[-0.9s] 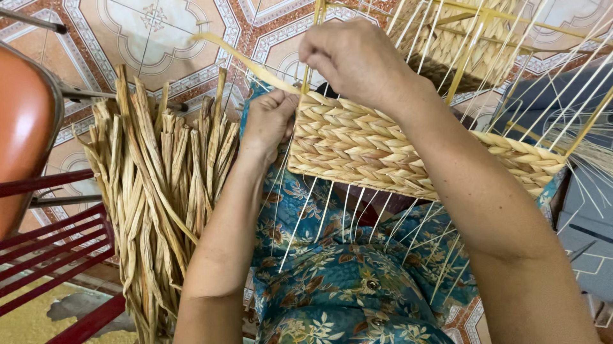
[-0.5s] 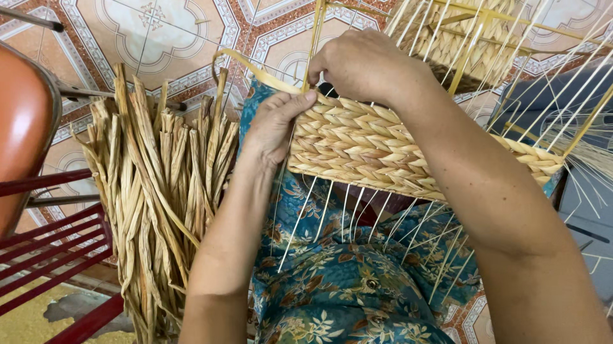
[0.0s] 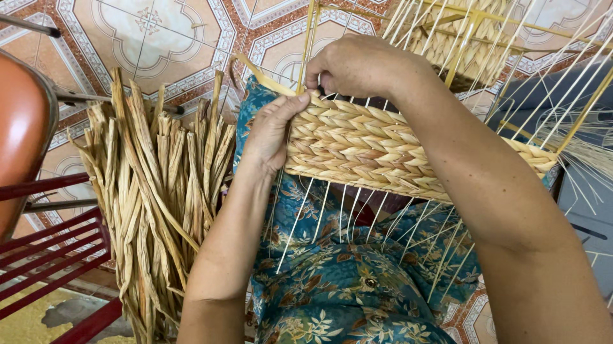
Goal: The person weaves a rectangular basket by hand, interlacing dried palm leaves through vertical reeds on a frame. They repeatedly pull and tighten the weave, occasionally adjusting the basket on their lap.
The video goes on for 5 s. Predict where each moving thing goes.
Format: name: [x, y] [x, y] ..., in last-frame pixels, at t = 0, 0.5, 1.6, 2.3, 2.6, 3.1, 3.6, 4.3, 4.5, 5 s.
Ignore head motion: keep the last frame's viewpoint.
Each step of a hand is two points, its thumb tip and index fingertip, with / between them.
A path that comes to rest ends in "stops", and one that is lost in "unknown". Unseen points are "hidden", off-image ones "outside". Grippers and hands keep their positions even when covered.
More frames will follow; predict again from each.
partly woven rectangular basket on frame: [407, 143] [408, 147] [425, 154] [431, 156] [440, 154] [410, 152] [417, 156] [420, 152] [415, 149] [412, 143]
flat dried palm leaf strip: [261, 76] [258, 82] [387, 68] [388, 20] [451, 84] [464, 132] [469, 127] [477, 138] [468, 132] [435, 146]
left hand: [305, 96]/[310, 99] [287, 86]/[301, 100] [316, 99]/[321, 77] [312, 84]/[315, 90] [323, 90]/[319, 88] [321, 75]/[323, 85] [330, 92]/[331, 94] [340, 84]/[342, 94] [311, 66]/[320, 53] [291, 137]/[291, 118]
right hand: [326, 85]/[315, 86] [313, 74]/[320, 67] [345, 76]/[355, 79] [377, 66]/[366, 64] [365, 88]/[354, 74] [393, 135]/[400, 118] [378, 89]/[367, 80] [363, 109]/[377, 114] [378, 112]/[383, 116] [523, 186]/[515, 179]

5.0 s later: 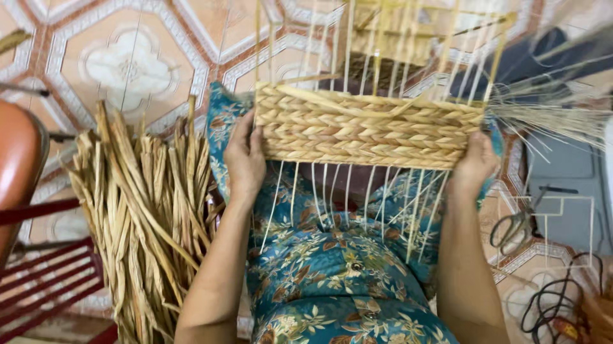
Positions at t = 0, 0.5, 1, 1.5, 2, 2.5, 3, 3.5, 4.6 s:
partly woven rectangular basket on frame: [369, 117] [368, 128] [368, 127] [368, 126] [370, 119] [368, 121] [353, 121] [363, 120] [350, 138]
long dried palm leaf strand: hidden hidden hidden hidden hidden [85, 170] [161, 116] [429, 174] [387, 201]
left hand: [257, 129]/[253, 112] [259, 148]/[257, 132] [258, 146]/[253, 130] [257, 149]/[249, 129] [166, 143]/[164, 133] [114, 187]/[107, 191] [156, 145]/[162, 138] [258, 109]/[245, 82] [253, 125]/[243, 101]
right hand: [478, 134]/[470, 131] [469, 156]/[476, 136] [464, 157]/[477, 135] [456, 157]/[470, 136] [456, 153]/[465, 147] [456, 152]/[463, 147] [417, 133]/[416, 111] [508, 110]/[494, 117] [453, 151]/[439, 153]

